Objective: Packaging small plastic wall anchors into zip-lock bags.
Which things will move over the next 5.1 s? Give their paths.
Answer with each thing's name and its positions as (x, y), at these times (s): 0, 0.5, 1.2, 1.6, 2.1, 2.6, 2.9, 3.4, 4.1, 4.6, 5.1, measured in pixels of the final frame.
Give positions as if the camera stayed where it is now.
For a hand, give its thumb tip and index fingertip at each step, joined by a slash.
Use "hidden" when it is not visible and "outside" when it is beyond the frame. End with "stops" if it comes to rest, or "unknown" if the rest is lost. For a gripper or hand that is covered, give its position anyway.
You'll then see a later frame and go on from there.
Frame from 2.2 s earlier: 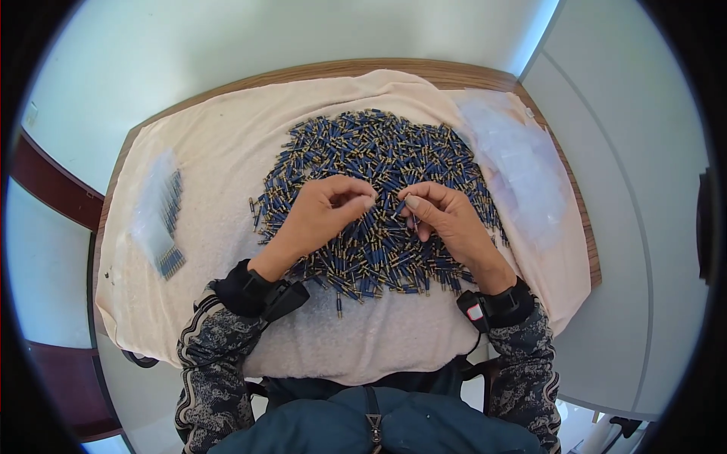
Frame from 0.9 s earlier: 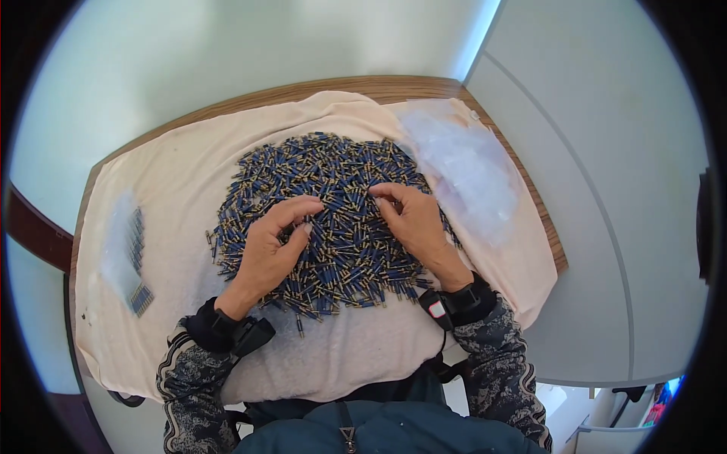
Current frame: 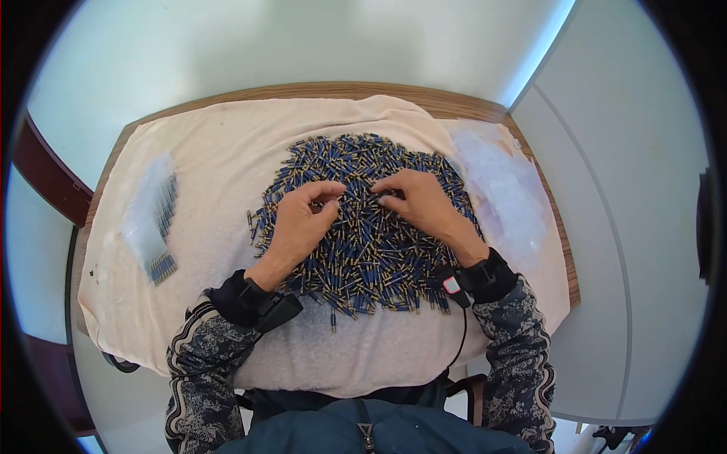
small blue anchor with gold tips: hidden hidden (345, 207) (360, 213) (375, 226) hidden hidden hidden hidden hidden hidden
small blue anchor with gold tips: hidden hidden (398, 224) (400, 219) (382, 234) (391, 215) (402, 216) hidden hidden hidden hidden
small blue anchor with gold tips: hidden hidden hidden hidden hidden hidden hidden (353, 245) (367, 226) (354, 230) (367, 231)
left hand: (337, 204)/(343, 189) (343, 226)/(342, 212) (342, 196)/(354, 191) (356, 218)/(367, 196) (366, 227)/(372, 207) (350, 210)/(350, 198) (347, 256)/(342, 235) (351, 254)/(352, 241) (368, 231)/(376, 218) (359, 216)/(361, 199) (366, 221)/(367, 220)
right hand: (378, 198)/(374, 181) (425, 208)/(417, 200) (411, 228)/(407, 220) (411, 224)/(408, 215) (391, 235)/(388, 227) (400, 222)/(399, 217) (412, 222)/(411, 210) (400, 233)/(393, 221) (385, 239)/(380, 225) (400, 226)/(395, 215) (388, 242)/(379, 235)

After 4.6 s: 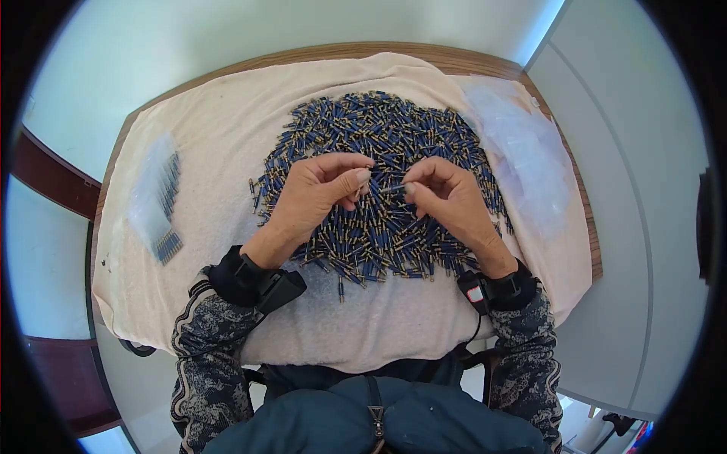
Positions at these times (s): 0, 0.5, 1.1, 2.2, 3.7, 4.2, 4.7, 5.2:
small blue anchor with gold tips: (395, 187) (390, 194) (410, 174) (384, 192) (386, 175) hidden hidden hidden
left hand: (363, 175)/(366, 158) (372, 181)/(374, 179) (353, 203)/(377, 188) (382, 195)/(383, 193) (345, 172)/(344, 158) (342, 208)/(338, 183) (361, 145)/(358, 140) (358, 211)/(365, 159)
right hand: (410, 185)/(404, 174) (397, 203)/(387, 196) (423, 178)/(420, 169) (390, 198)/(387, 189) (401, 183)/(395, 176) (414, 180)/(412, 172) (485, 159)/(486, 151) (418, 192)/(413, 154)

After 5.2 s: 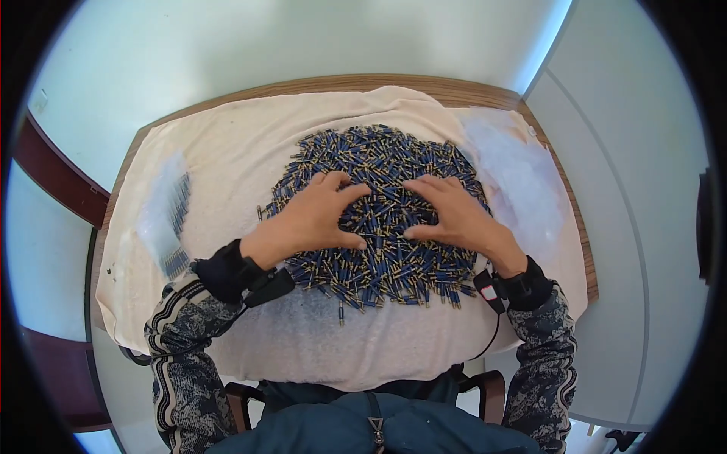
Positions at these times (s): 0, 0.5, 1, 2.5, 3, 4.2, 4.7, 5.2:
clear zip-lock bag: hidden hidden hidden hidden (397, 221) (395, 227) (361, 231) (350, 225)
left hand: (360, 240)/(368, 191) (368, 223)/(374, 192) (355, 177)/(361, 167) (366, 195)/(374, 171) (352, 230)/(357, 219) (364, 198)/(364, 191) (372, 234)/(395, 211) (363, 238)/(380, 203)
right hand: (417, 223)/(413, 187) (388, 208)/(383, 182) (405, 173)/(394, 162) (514, 186)/(499, 165) (424, 193)/(413, 172) (414, 199)/(410, 174) (384, 207)/(379, 178) (387, 220)/(377, 183)

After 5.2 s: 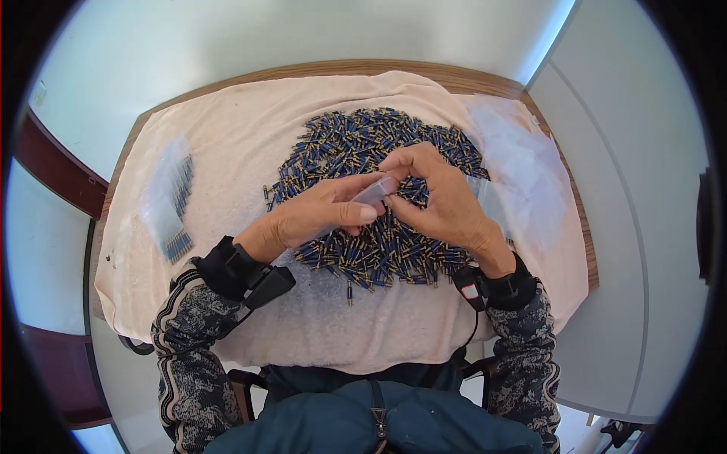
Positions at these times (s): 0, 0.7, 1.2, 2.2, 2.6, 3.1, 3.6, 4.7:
clear zip-lock bag: (361, 202) (325, 190) (330, 192) (326, 205) (327, 211) (331, 217) (341, 224) (345, 244)
small blue anchor with gold tips: hidden hidden hidden hidden hidden (427, 187) (396, 188) (361, 201)
left hand: (376, 214)/(390, 182) (351, 221)/(341, 156) (353, 227)/(339, 157) (319, 177)/(329, 162) (322, 181)/(332, 167) (327, 186)/(337, 172) (339, 192)/(349, 178) (348, 206)/(356, 196)
right hand: (397, 199)/(388, 161) (400, 190)/(395, 171) (407, 199)/(406, 190) (375, 161)/(378, 160) (431, 180)/(429, 179) (435, 194)/(430, 182) (407, 185)/(406, 189) (371, 193)/(367, 196)

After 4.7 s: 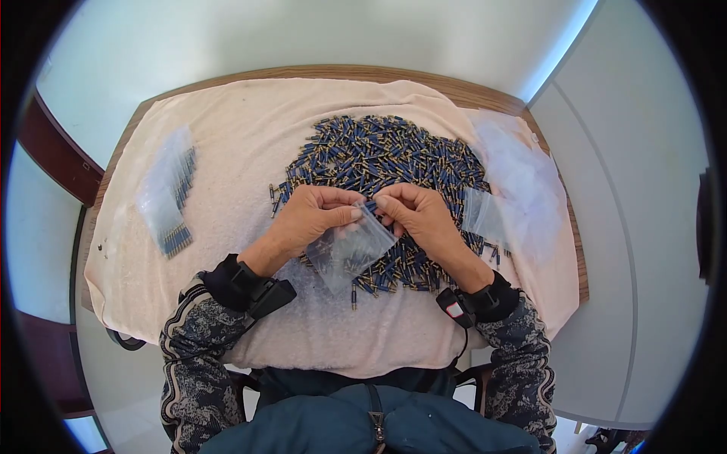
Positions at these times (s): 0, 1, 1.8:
small blue anchor with gold tips: (370, 205) (360, 224) hidden
right hand: (381, 198)/(376, 201) (370, 205)/(371, 206) (415, 188)/(420, 181)

